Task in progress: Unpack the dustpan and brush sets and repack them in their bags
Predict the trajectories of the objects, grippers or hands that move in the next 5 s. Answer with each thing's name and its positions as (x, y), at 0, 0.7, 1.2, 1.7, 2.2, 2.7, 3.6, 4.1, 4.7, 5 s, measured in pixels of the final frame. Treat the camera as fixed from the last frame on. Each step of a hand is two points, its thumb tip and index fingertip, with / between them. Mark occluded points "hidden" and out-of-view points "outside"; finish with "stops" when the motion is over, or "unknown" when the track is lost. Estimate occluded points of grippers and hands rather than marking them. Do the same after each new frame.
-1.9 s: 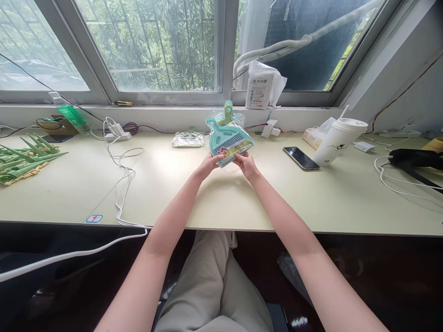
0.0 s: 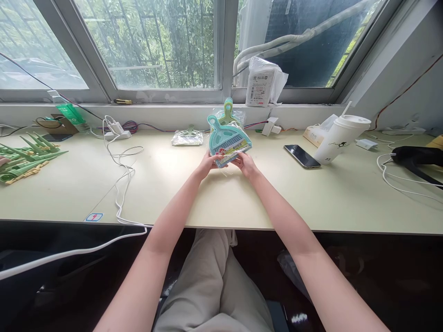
bagged teal dustpan and brush set: (227, 141) (212, 142) (217, 148) (221, 149) (225, 150) (230, 143) (225, 130) (225, 123) stops
left hand: (224, 157)/(220, 148) (206, 152)/(207, 148) (209, 157)/(211, 156) (214, 161)/(216, 154) (218, 161)/(217, 151) (220, 157)/(211, 142) (208, 147)/(211, 145) (210, 141)/(208, 136) (209, 140)/(210, 136) (209, 139)/(207, 133)
right hand: (236, 151)/(235, 151) (245, 150)/(240, 144) (237, 152)/(234, 153) (239, 152)/(239, 153) (236, 155)/(237, 152) (243, 150)/(243, 148) (241, 145)/(241, 143) (240, 139)/(241, 141) (240, 138)/(242, 138) (240, 137)/(244, 135)

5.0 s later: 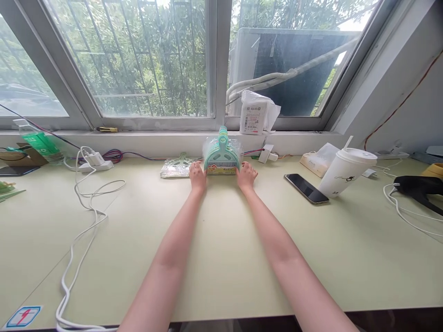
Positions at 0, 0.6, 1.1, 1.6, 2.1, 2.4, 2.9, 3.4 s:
light green dustpan: (178, 168) (179, 167) (175, 193) (205, 209) (217, 190) (209, 182) (224, 184) (237, 183)
small green brush with gray bristles: hidden hidden (175, 195) (206, 210) (218, 191) (209, 184) (226, 185) (238, 184)
colorful paper label: hidden hidden (171, 208) (213, 234) (225, 215) (217, 205) (237, 205) (251, 203)
clear plastic bag: (178, 168) (179, 168) (175, 194) (205, 209) (217, 191) (208, 184) (219, 187) (163, 171)
left hand: (205, 170)/(203, 163) (194, 174)/(187, 172) (197, 203)/(192, 206) (194, 203)/(186, 193) (206, 188)/(209, 187) (195, 183)/(199, 179) (206, 182)/(212, 187) (160, 193)/(149, 187)
right hand: (238, 167)/(242, 164) (241, 165)/(245, 160) (255, 179)/(258, 175) (222, 207)/(219, 201) (235, 191)/(235, 180) (222, 197)/(223, 207) (236, 191)/(242, 184) (248, 189)/(252, 185)

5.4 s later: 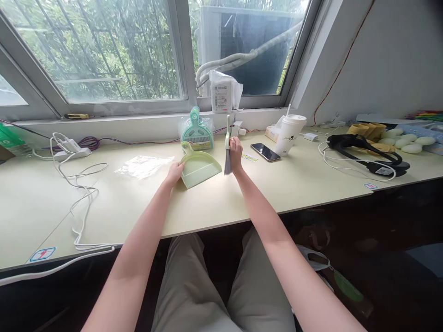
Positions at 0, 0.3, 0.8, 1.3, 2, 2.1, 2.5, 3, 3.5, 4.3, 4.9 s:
light green dustpan: (199, 169) (196, 170) (197, 172) (199, 171) (215, 172) (214, 172) (215, 171) (217, 170) (215, 168) (206, 162) (193, 163)
small green brush with gray bristles: (228, 154) (231, 166) (232, 169) (230, 165) (216, 170) (216, 170) (216, 169) (218, 169) (216, 165) (207, 163) (194, 163)
colorful paper label: (249, 158) (249, 158) (249, 158) (249, 158) (249, 158) (249, 158) (249, 158) (249, 158) (249, 158) (249, 158) (219, 165)
left hand: (186, 162)/(188, 167) (181, 167)/(182, 171) (179, 166)/(181, 167) (183, 169)/(182, 174) (193, 170)/(200, 165) (193, 170)/(200, 166) (194, 172)/(202, 171) (195, 171)/(202, 172) (194, 167)/(203, 164) (200, 162)/(198, 159) (184, 163)/(183, 159)
right hand: (232, 139)/(225, 145) (228, 154)/(230, 157) (224, 163)/(226, 164) (224, 158)/(224, 158) (206, 169)/(206, 167) (206, 169)/(206, 167) (208, 169)/(207, 167) (209, 169)/(209, 167) (209, 167)/(207, 165) (220, 148)/(218, 147) (220, 164)/(219, 161)

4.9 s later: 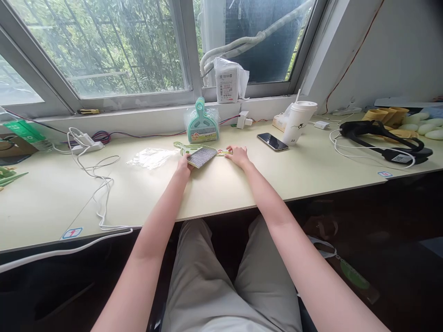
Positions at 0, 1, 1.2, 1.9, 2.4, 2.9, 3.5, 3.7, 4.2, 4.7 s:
light green dustpan: (199, 154) (198, 154) (199, 153) (200, 149) (202, 149) (203, 144) (203, 143) (203, 143) (203, 143) (206, 145)
small green brush with gray bristles: (199, 154) (199, 154) (200, 154) (200, 150) (202, 150) (203, 146) (203, 145) stops
colorful paper label: (225, 153) (232, 144) (223, 134) (202, 153) (204, 155) (208, 152) stops
left hand: (190, 154)/(189, 150) (190, 154)/(189, 151) (191, 153)/(190, 151) (190, 144)/(196, 143) (199, 154)/(198, 149) (202, 151)/(198, 146) (203, 152)/(198, 145) (203, 152)/(198, 145) (203, 152)/(198, 146) (180, 154)/(177, 148)
right hand: (225, 155)/(225, 152) (233, 153)/(229, 146) (226, 150)/(221, 139) (203, 153)/(199, 161) (207, 148)/(205, 158) (214, 145)/(215, 142) (211, 150)/(213, 146) stops

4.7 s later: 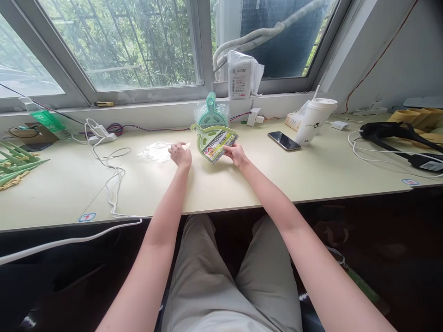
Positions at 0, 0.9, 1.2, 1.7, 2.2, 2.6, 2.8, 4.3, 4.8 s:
light green dustpan: (215, 141) (213, 147) (211, 152) (214, 151) (215, 148) (214, 148) (215, 146) (213, 138) (216, 132)
small green brush with gray bristles: (216, 142) (214, 146) (212, 152) (215, 151) (215, 148) (215, 148) (216, 146) (214, 139) (217, 135)
colorful paper label: (221, 147) (219, 150) (217, 155) (220, 154) (220, 150) (218, 152) (220, 149) (219, 143) (222, 142)
clear plastic bag: (161, 151) (173, 150) (171, 151) (174, 142) (181, 137) (187, 136) (190, 134) (200, 128) (207, 130)
left hand: (189, 149)/(187, 143) (194, 153)/(189, 147) (191, 153)/(191, 150) (188, 151)/(188, 140) (192, 148)/(196, 135) (198, 149)/(201, 134) (197, 147)/(201, 133) (200, 137)/(205, 138) (214, 145)/(217, 143)

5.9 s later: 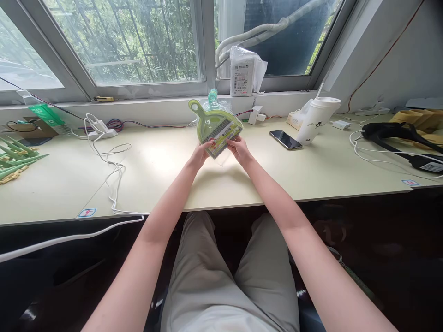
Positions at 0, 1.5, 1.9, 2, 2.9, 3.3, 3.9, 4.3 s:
light green dustpan: (217, 128) (205, 134) (209, 135) (209, 135) (215, 141) (217, 132) (212, 124) (213, 122)
small green brush with gray bristles: (218, 130) (206, 135) (210, 136) (210, 136) (216, 142) (217, 134) (212, 126) (213, 123)
colorful paper label: (223, 138) (209, 141) (212, 143) (212, 143) (218, 148) (218, 143) (212, 134) (213, 132)
clear plastic bag: (216, 135) (206, 139) (209, 138) (209, 138) (215, 142) (217, 132) (212, 123) (213, 121)
left hand: (214, 141)/(215, 135) (198, 143)/(200, 138) (201, 146)/(205, 141) (201, 147)/(205, 142) (208, 145)/(214, 146) (209, 148)/(204, 142) (201, 136)/(199, 131) (201, 133)/(196, 127)
right hand: (224, 137)/(228, 135) (233, 142)/(235, 124) (230, 138)/(228, 138) (230, 137)/(228, 137) (230, 141)/(233, 135) (233, 140)/(233, 138) (228, 133)/(231, 131) (227, 130)/(230, 126)

